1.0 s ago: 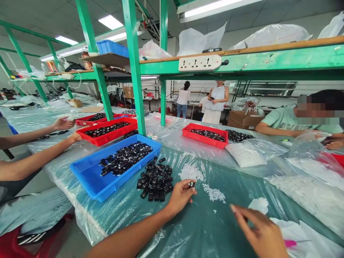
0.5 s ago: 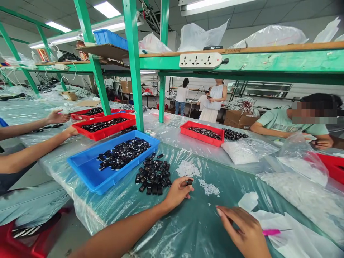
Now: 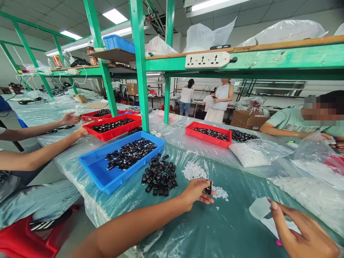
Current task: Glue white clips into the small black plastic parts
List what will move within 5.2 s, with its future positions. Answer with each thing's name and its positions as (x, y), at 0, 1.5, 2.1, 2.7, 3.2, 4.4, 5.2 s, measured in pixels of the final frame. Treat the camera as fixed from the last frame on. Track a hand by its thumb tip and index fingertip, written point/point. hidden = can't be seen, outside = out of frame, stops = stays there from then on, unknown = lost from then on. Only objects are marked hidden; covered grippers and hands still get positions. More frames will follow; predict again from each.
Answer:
small black plastic part: (209, 188) (215, 194) (216, 197) (215, 200) stops
translucent glue bottle: (260, 208) (261, 206) (248, 202) (244, 207) (242, 210) (244, 210) (245, 213)
left hand: (212, 181)/(214, 186) (223, 201)/(223, 195) (220, 203)/(222, 197) (220, 207)/(222, 200) (220, 210)/(223, 204) stops
right hand: (275, 205)/(272, 204) (260, 209)/(263, 208) (251, 201)/(240, 197) (251, 202)/(252, 212) (242, 204)/(241, 203) (244, 206)/(244, 203) (242, 209)/(244, 205)

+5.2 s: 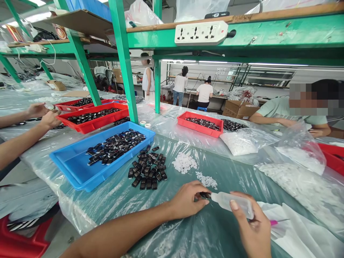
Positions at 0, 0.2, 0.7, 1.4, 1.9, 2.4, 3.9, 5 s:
small black plastic part: (205, 195) (204, 195) (204, 194) (205, 194) (205, 195) (205, 195) (202, 194) (203, 188)
translucent glue bottle: (233, 203) (233, 203) (231, 201) (236, 198) (233, 201) (232, 202) (239, 194) (239, 193)
left hand: (209, 203)/(214, 196) (208, 199)/(216, 195) (209, 201)/(211, 194) (211, 202)/(210, 194) (211, 204)/(210, 195) (211, 204)/(210, 195) (212, 205)/(209, 199) (211, 195)/(208, 188)
right hand: (231, 201)/(232, 196) (232, 201)/(233, 196) (234, 196)/(230, 194) (245, 194)/(235, 192) (234, 198)/(232, 194) (233, 200)/(233, 195) (250, 191)/(240, 195) (249, 189)/(242, 194)

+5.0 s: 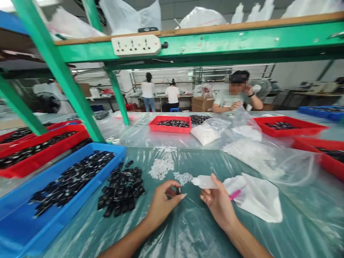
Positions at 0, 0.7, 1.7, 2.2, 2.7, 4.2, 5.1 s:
small black plastic part: (176, 191) (177, 195) (178, 194) (180, 194) (181, 198) (181, 201) (176, 191)
translucent glue bottle: (205, 182) (198, 189) (202, 185) (217, 168) (209, 175) (207, 180) (207, 180)
pink-handled pick tool: (235, 194) (235, 194) (235, 194) (235, 194) (235, 194) (230, 163) (236, 188)
left hand: (184, 195)/(181, 189) (184, 201)/(181, 194) (185, 200)/(183, 193) (185, 198)/(184, 192) (187, 204)/(184, 200) (186, 206)/(188, 202) (182, 196)/(181, 195)
right hand: (211, 176)/(208, 182) (203, 182)/(197, 185) (211, 179)/(203, 179) (216, 171)/(214, 165) (206, 179)/(208, 172) (235, 170)/(238, 161) (244, 185)/(235, 180)

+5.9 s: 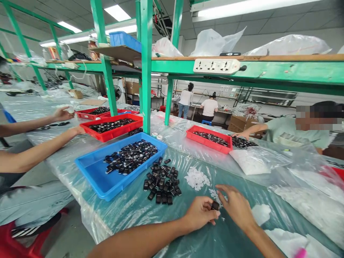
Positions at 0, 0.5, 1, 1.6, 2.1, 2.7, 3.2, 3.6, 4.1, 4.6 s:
small black plastic part: (215, 206) (214, 207) (218, 210) (222, 215) (225, 215) (218, 206) (218, 207) (224, 213) (224, 215) (222, 212)
left hand: (224, 215)/(218, 211) (223, 217)/(217, 213) (225, 219)/(223, 214) (228, 221)/(225, 227) (229, 220)/(221, 228) (224, 210)/(223, 217) (215, 194)/(224, 211) (227, 219)/(230, 223) (227, 217)/(230, 221) (225, 214)/(229, 223)
right hand: (221, 192)/(215, 188) (208, 184)/(207, 186) (232, 210)/(229, 204) (230, 219)/(226, 210) (229, 220)/(225, 207) (230, 215)/(226, 201) (227, 216)/(223, 212) (234, 215)/(230, 209) (233, 220)/(229, 211) (231, 223)/(226, 212)

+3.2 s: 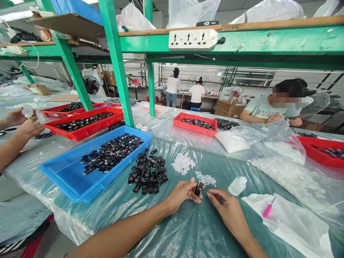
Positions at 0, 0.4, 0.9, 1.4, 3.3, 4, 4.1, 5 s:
small black plastic part: (199, 188) (205, 193) (205, 194) (203, 193) hidden hidden hidden hidden
left hand: (196, 177)/(206, 190) (207, 198)/(211, 200) (207, 197)/(211, 199) (205, 194)/(210, 201) unknown
right hand: (209, 194)/(206, 192) (214, 193)/(211, 188) (213, 197)/(210, 189) (212, 201)/(208, 191) (211, 203)/(204, 195) (212, 204)/(206, 199) (211, 205)/(208, 199) (209, 211)/(206, 200)

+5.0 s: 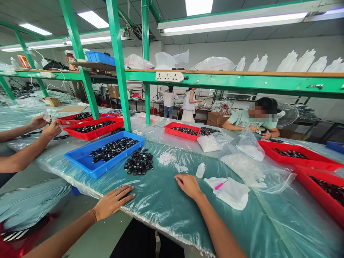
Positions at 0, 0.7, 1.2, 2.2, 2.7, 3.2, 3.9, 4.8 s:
small black plastic part: hidden hidden hidden hidden (152, 159) (160, 159) (149, 160) (149, 160)
small black plastic part: hidden hidden hidden hidden hidden hidden (148, 156) (169, 161)
left hand: (124, 201)/(134, 194) (124, 204)/(134, 194) (126, 210)/(135, 195) (147, 170)/(148, 168) (153, 155)/(154, 161) (162, 156)/(163, 163) (154, 157)/(153, 156) (168, 156)/(174, 159)
right hand: (176, 182)/(176, 177) (173, 185)/(173, 180) (173, 184)/(173, 182) (172, 178)/(169, 179) (176, 181)/(172, 179) (178, 180)/(174, 178) (182, 180)/(179, 178) (181, 178)/(178, 176)

